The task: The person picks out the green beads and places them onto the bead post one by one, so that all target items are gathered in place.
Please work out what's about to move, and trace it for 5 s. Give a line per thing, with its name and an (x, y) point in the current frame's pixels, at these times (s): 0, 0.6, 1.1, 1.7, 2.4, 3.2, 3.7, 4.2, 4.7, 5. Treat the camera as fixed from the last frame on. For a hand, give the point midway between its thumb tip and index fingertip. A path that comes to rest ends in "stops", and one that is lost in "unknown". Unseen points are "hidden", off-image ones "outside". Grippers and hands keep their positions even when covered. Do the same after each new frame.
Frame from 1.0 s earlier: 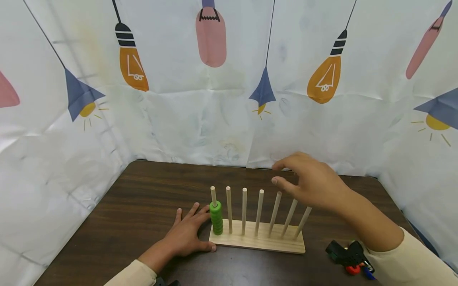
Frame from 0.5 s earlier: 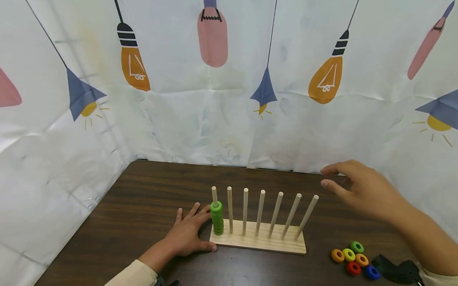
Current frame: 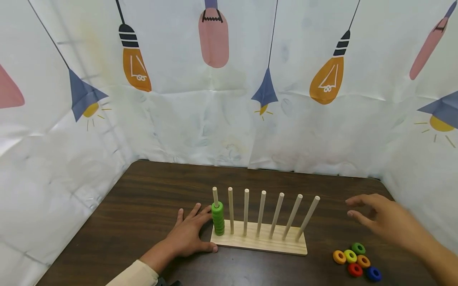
green ring bead: (359, 249) (359, 249) (358, 247) (356, 244) (347, 231) (336, 213) (333, 202) (330, 196) (326, 192) (323, 191)
right hand: (343, 213) (346, 248) (346, 249) (351, 248) (340, 235) (330, 219) (327, 207) (325, 202) (320, 196) (316, 196)

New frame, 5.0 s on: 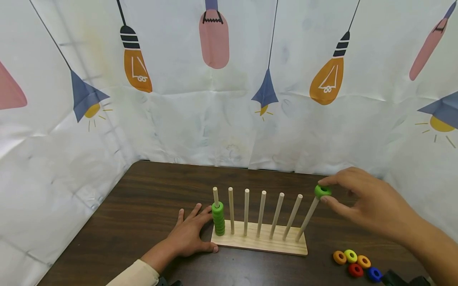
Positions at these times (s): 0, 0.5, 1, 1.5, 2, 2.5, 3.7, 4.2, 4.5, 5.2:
green ring bead: (323, 191) (315, 192) (307, 193) (299, 193) (289, 192) (279, 191) (257, 190) (248, 188) (242, 188) (228, 186)
right hand: (316, 196) (309, 197) (301, 198) (292, 197) (282, 197) (272, 196) (250, 195) (240, 192) (234, 191) (219, 189)

